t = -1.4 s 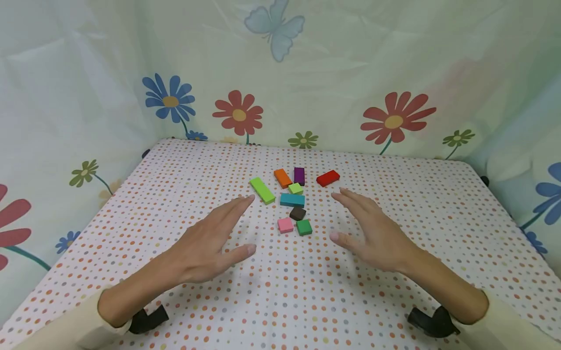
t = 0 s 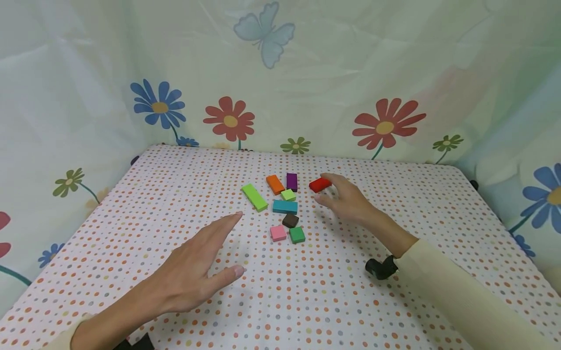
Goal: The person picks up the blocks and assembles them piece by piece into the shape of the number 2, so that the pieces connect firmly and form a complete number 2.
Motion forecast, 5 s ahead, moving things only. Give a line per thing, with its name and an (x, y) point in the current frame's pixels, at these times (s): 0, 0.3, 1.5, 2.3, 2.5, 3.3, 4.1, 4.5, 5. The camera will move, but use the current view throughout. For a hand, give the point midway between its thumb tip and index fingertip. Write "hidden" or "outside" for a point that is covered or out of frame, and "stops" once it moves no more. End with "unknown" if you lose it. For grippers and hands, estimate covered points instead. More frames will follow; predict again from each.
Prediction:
red rectangular block: (320, 184) (320, 184) (320, 184) (322, 187) (324, 188) (330, 201) (318, 224) (319, 254) (319, 283)
right hand: (332, 185) (331, 183) (335, 182) (336, 188) (339, 190) (345, 203) (332, 228) (331, 258) (330, 287)

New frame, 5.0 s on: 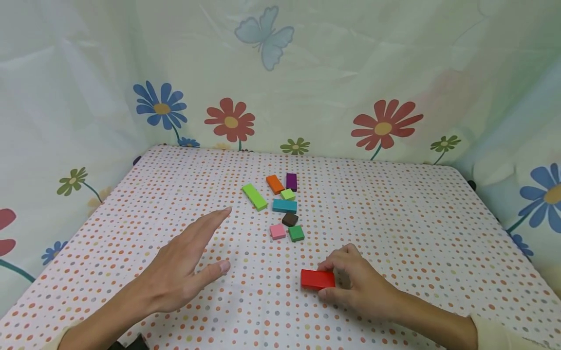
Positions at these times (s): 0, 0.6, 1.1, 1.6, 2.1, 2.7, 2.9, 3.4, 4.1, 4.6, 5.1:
red rectangular block: (317, 279) (320, 290) (319, 291) (319, 293) (319, 293) (321, 295) stops
left hand: (241, 235) (244, 235) (246, 237) (247, 237) (247, 236) (248, 236) (248, 236) (248, 234) (259, 218) (266, 204) (266, 200)
right hand: (329, 284) (330, 294) (328, 295) (329, 296) (328, 296) (330, 298) (329, 299) stops

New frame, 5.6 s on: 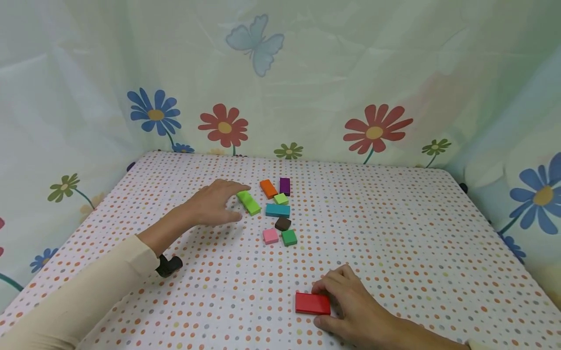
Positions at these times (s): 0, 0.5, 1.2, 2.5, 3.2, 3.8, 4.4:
long lime green block: (248, 201) (248, 201) (248, 201) (248, 201) (242, 208) (241, 225) (248, 257)
left hand: (258, 202) (262, 203) (261, 203) (260, 203) (255, 211) (255, 230) (263, 261)

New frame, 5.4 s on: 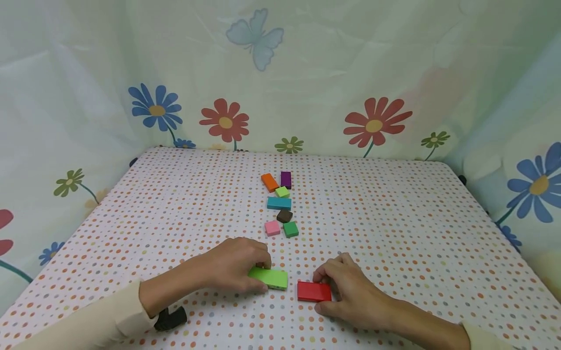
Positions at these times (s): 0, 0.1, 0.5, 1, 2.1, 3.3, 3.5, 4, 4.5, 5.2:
long lime green block: (266, 278) (268, 281) (273, 286) stops
left hand: (277, 284) (279, 288) (284, 293) (286, 295) (282, 274) (260, 250) (260, 248) stops
right hand: (325, 296) (325, 296) (325, 296) (326, 296) (323, 293) (298, 195) (298, 193) (296, 198) (292, 201) (293, 204)

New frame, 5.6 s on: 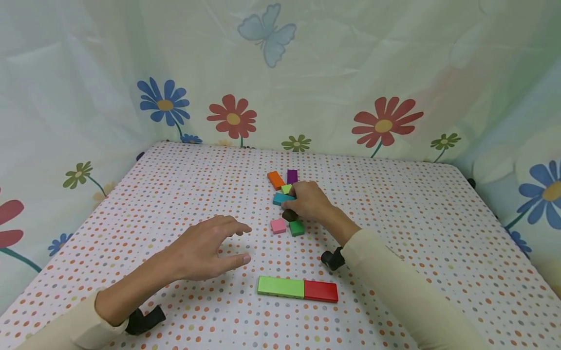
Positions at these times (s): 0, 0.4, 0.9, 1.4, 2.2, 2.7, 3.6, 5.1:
teal rectangular block: (284, 199) (283, 198) (286, 195) (287, 195) (287, 204) (284, 227) (277, 255) (277, 262)
right hand: (299, 203) (299, 203) (302, 198) (303, 197) (301, 205) (299, 229) (290, 255) (289, 262)

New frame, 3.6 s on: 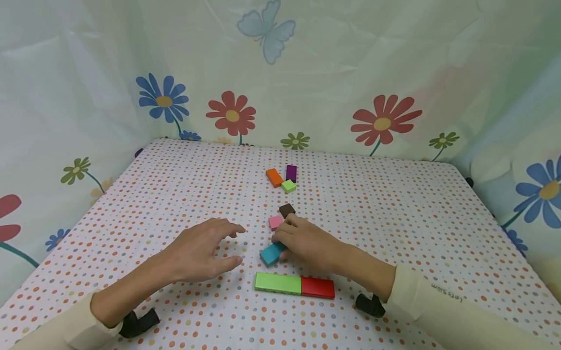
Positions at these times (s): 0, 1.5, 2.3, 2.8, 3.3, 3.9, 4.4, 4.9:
right hand: (288, 252) (286, 259) (284, 245) (297, 214) (309, 187) (313, 175) (310, 171) (305, 171)

